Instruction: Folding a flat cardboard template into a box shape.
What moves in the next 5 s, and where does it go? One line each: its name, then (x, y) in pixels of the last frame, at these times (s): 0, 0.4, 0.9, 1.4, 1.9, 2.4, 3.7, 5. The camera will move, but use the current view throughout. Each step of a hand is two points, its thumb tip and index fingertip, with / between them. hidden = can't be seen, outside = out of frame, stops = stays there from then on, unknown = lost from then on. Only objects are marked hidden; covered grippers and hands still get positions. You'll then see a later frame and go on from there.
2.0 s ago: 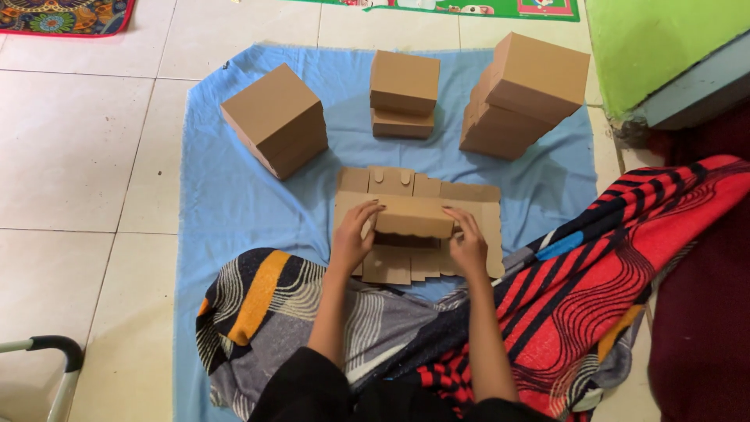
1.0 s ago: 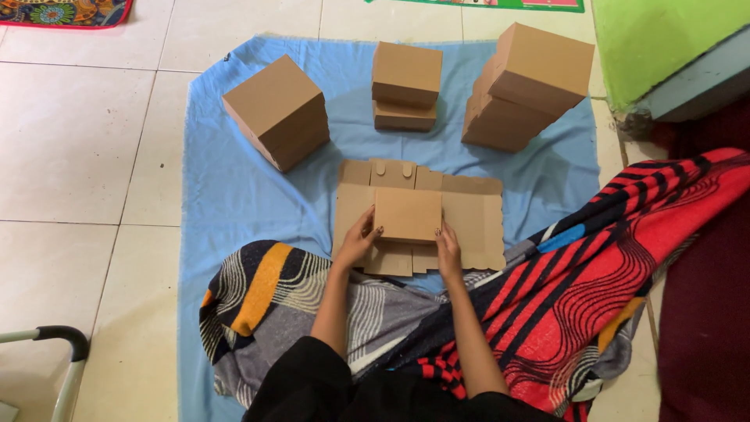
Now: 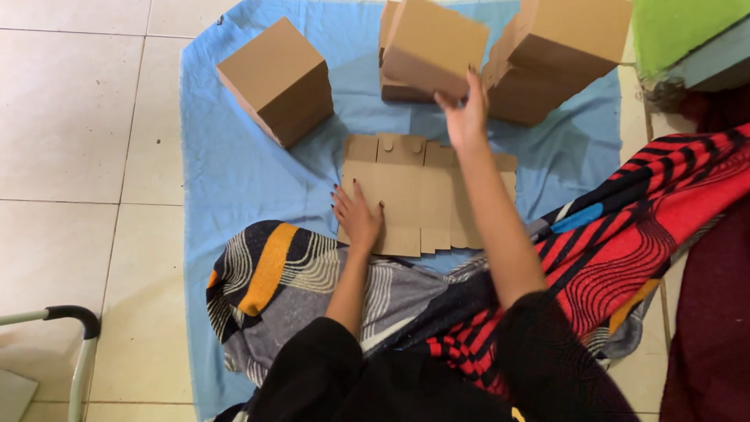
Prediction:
folded brown cardboard box: (435, 48) outside outside outside outside outside outside (431, 204)
right hand: (471, 73)/(470, 66) (464, 27)/(462, 30) (457, 33)/(454, 47) (451, 50)/(430, 66) (452, 50)/(436, 67) (455, 56)/(436, 66) (455, 65)/(435, 78) (500, 213)/(521, 209)

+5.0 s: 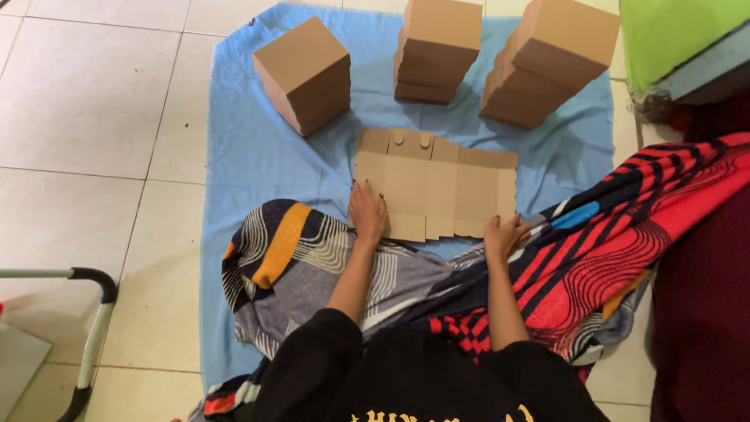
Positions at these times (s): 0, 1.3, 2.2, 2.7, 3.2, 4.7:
die-cut cardboard box template: (435, 188) (446, 184) (450, 174) (410, 168) (419, 165) (420, 161)
left hand: (382, 198)/(368, 182) (371, 200)/(352, 185) (440, 255)/(434, 248) (434, 236)/(429, 236) (443, 244)/(431, 241) (435, 226)/(440, 219)
right hand: (497, 216)/(517, 214) (524, 202)/(533, 202) (531, 123)/(540, 121) (455, 204)/(463, 207) (455, 209)/(453, 211) (449, 213)/(450, 213)

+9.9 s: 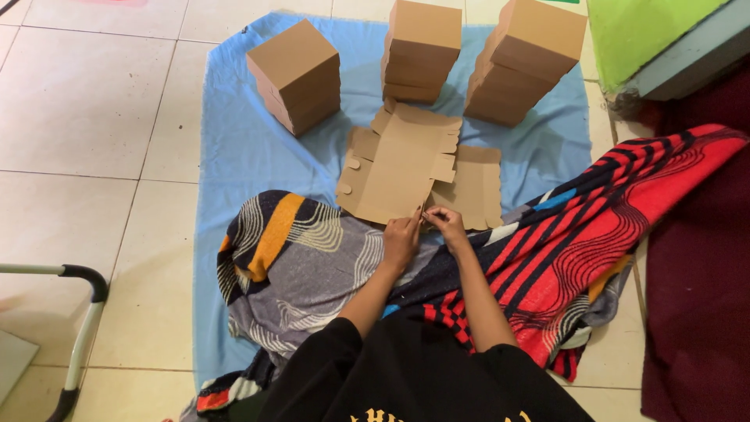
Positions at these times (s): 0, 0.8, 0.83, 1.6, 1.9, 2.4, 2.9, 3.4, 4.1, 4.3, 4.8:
die-cut cardboard box template: (403, 165) (404, 159) (404, 159) (423, 158) (424, 159) (425, 160) (426, 162) stops
left hand: (423, 222)/(422, 210) (400, 213)/(402, 206) (397, 212)/(398, 204) (361, 205)/(359, 194) (367, 205)/(362, 196) (370, 206)/(368, 200) (378, 206)/(377, 206) (384, 208)/(382, 204) (402, 213)/(402, 210) stops
right hand: (423, 215)/(425, 213) (427, 212)/(429, 217) (427, 212)/(430, 216) (456, 205)/(460, 208) (460, 204)/(465, 201) (397, 219)/(396, 211) (404, 214)/(405, 214) (412, 209)/(412, 209) (419, 210)/(418, 211) (418, 210)/(418, 211) (410, 213)/(411, 211)

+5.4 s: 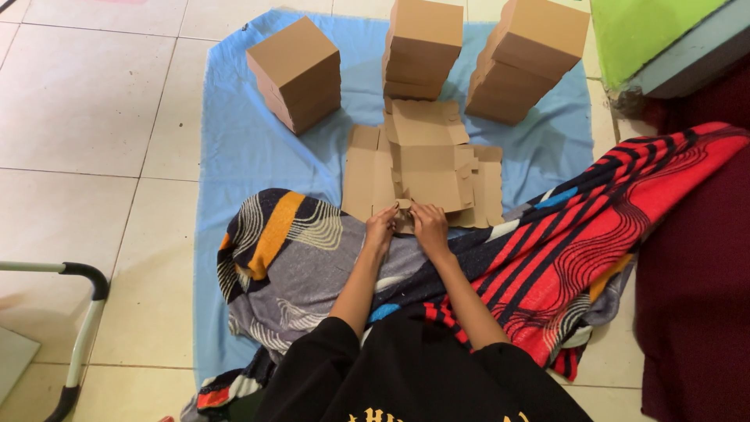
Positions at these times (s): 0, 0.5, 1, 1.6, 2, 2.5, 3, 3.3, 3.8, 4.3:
left hand: (398, 206)/(397, 205) (399, 210)/(398, 206) (402, 213)/(401, 209) (401, 211)/(401, 208) (409, 215)/(410, 204) (393, 206)/(395, 200) (396, 198)/(390, 185) (401, 200)/(389, 188) (393, 201)/(386, 189) (387, 207)/(388, 193)
right hand: (409, 211)/(407, 204) (413, 213)/(411, 196) (413, 216)/(405, 195) (413, 218)/(404, 196) (407, 216)/(402, 194) (406, 212)/(406, 203) (398, 214)/(394, 207) (399, 213)/(396, 207) (454, 199)/(463, 182) (455, 195)/(462, 189)

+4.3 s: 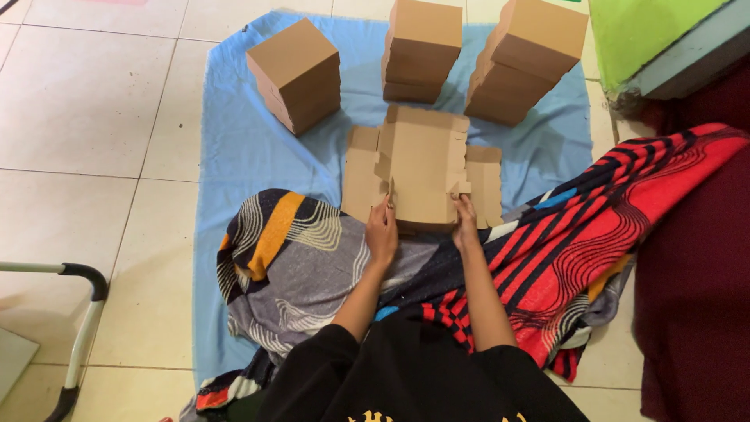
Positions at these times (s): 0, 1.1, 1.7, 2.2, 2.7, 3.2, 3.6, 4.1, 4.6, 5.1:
left hand: (390, 210)/(391, 196) (470, 176)/(461, 164) (448, 175)/(446, 169) (445, 187)/(446, 185) (443, 208)/(444, 204) (442, 210)/(443, 205) stops
right hand: (457, 198)/(464, 192) (446, 212)/(454, 194) (445, 216)/(449, 194) (452, 201)/(454, 202) stops

